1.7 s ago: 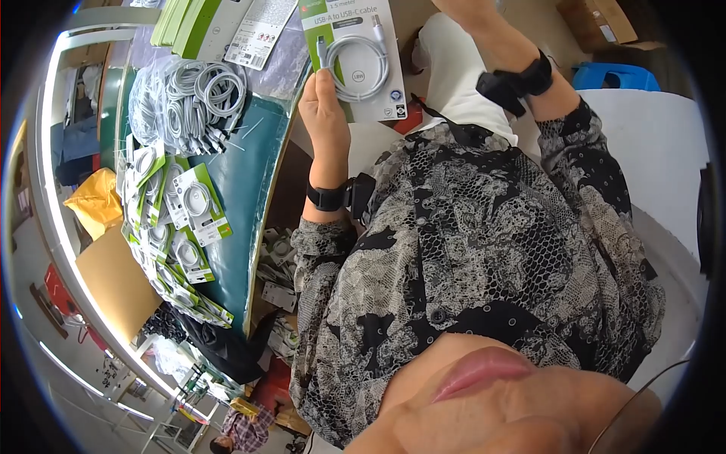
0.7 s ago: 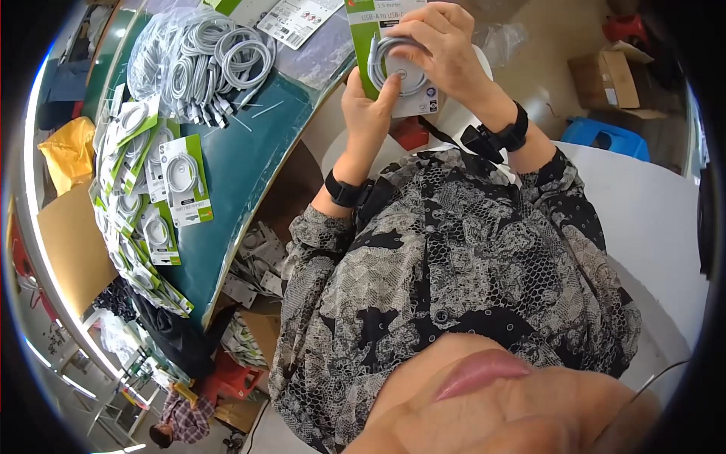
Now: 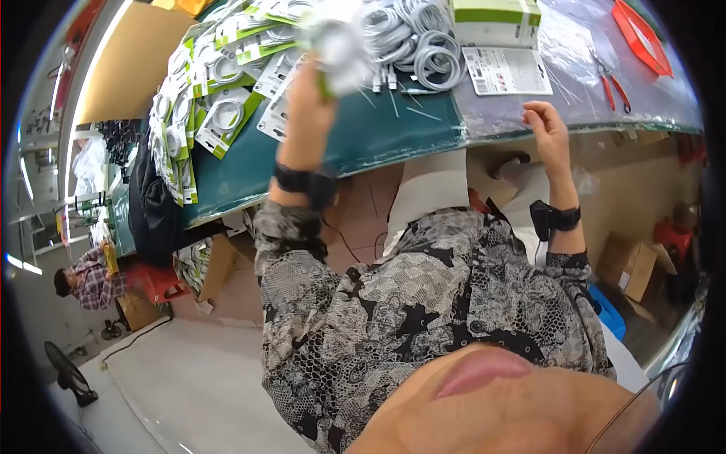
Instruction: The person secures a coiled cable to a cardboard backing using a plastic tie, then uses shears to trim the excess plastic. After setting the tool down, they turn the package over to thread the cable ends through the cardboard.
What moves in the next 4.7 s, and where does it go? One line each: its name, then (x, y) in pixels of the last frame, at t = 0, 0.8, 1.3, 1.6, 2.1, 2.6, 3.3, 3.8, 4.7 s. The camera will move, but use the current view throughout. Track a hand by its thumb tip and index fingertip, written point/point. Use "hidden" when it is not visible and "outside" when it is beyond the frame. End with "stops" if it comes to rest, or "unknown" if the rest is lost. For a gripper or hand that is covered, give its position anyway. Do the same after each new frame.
green and white card with attached cable: (338, 51) (304, 99) stops
coiled white USB cable: (437, 64) (438, 57) (500, 88) (545, 98) (549, 113) (517, 104) (492, 89) (496, 84) (499, 94)
left hand: (307, 54)/(324, 51) (424, 49)/(417, 39) (494, 83)/(490, 67) (535, 129)/(531, 110) (538, 121)/(552, 129) (498, 113)/(515, 115) (467, 95)/(483, 97) (472, 90)/(489, 91) (470, 97)/(491, 93)
right hand: (530, 112)/(525, 107) (510, 125)/(505, 122) (527, 120)/(519, 108) (549, 127)/(556, 118) (584, 143)/(566, 123) (550, 123)/(553, 103) (535, 103)/(523, 82) (525, 100)/(521, 82) (538, 110)/(531, 111)

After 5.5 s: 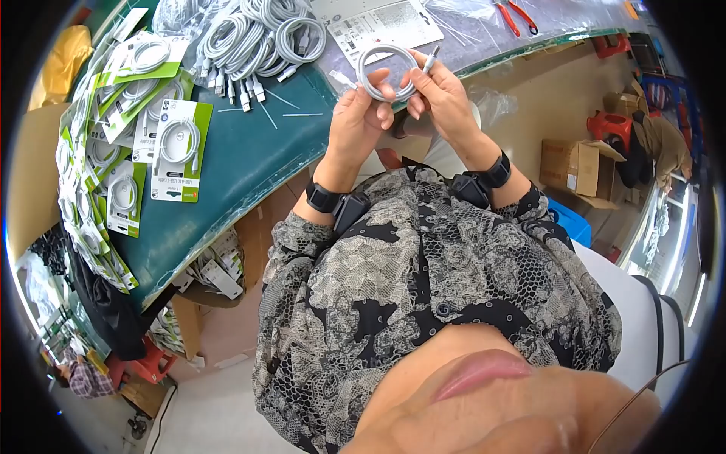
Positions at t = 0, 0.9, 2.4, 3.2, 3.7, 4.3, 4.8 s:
coiled white USB cable: (388, 74) (404, 59) (411, 84) (431, 91) (428, 95) (475, 86) (468, 69)
green and white cardboard backing: (385, 31) (385, 31) (385, 31) (397, 76) (405, 96) (420, 92) (450, 75)
left hand: (361, 85)/(386, 78) (349, 84)/(370, 85) (407, 90)/(408, 105) (393, 139)/(393, 100) (382, 173)/(397, 150) (381, 105)/(394, 81) (455, 111)/(461, 102)
right hand: (418, 71)/(403, 53) (433, 75)/(419, 54) (431, 70)/(414, 74) (455, 98)/(441, 98) (451, 103)/(437, 102) (500, 104)/(483, 99) (481, 96)/(465, 88)

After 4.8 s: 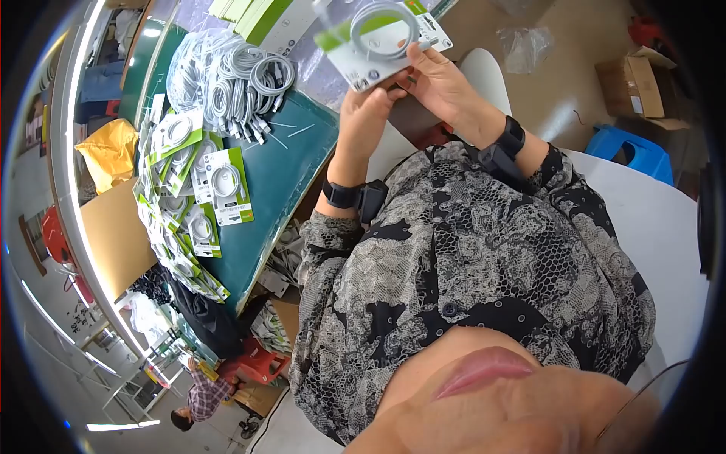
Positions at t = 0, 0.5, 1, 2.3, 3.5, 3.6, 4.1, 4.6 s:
coiled white USB cable: (383, 31) (363, 49) (361, 58) (323, 68) (320, 34) (325, 33) (333, 32) (344, 34)
green and white cardboard backing: (382, 43) (378, 53) (375, 59) (349, 68) (364, 35) (368, 33) (376, 29) (386, 32)
thin white plastic tie: hidden hidden hidden hidden (383, 62) (386, 58) (388, 58) (358, 61)
left hand: (382, 78)/(392, 64) (373, 63)/(374, 55) (372, 78)/(371, 66) (330, 83)/(326, 73) (322, 48)/(336, 44) (324, 49)/(339, 45) (330, 50)/(350, 44) (343, 53)/(363, 45)
right hand: (411, 47)/(395, 48) (405, 63)/(394, 55) (403, 79)/(389, 65) outside (410, 62)/(409, 59) (409, 58)/(407, 55) (402, 56)/(400, 52) (393, 57)/(388, 43)

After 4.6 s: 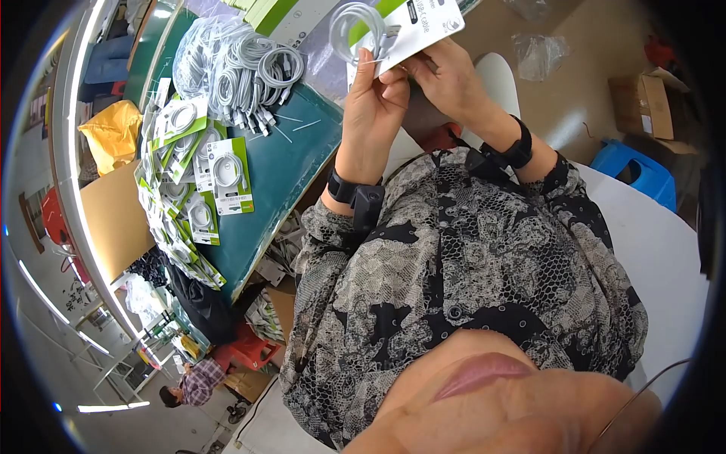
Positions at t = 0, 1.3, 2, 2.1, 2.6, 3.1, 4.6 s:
coiled white USB cable: (357, 32) (384, 47) (395, 52) (392, 50) (432, 69) (488, 77) (502, 158)
green and white cardboard backing: (402, 32) (401, 54) (403, 58) (402, 56) (415, 58) (446, 60) (454, 72)
thin white plastic tie: (370, 61) (411, 94) (417, 98) (416, 98) (414, 65) (411, 28) hidden
left hand: (355, 51)/(376, 45) (391, 72)/(397, 58) (404, 79)/(402, 63) (402, 78)/(400, 62) (412, 88)/(402, 73) (422, 79)/(413, 58) (412, 79)/(410, 66)
right hand: (407, 60)/(403, 45) (429, 75)/(410, 62) (438, 81)/(419, 71) (438, 83)/(423, 74) (431, 86)/(429, 75) (431, 97)/(432, 72) (418, 110)/(405, 89)

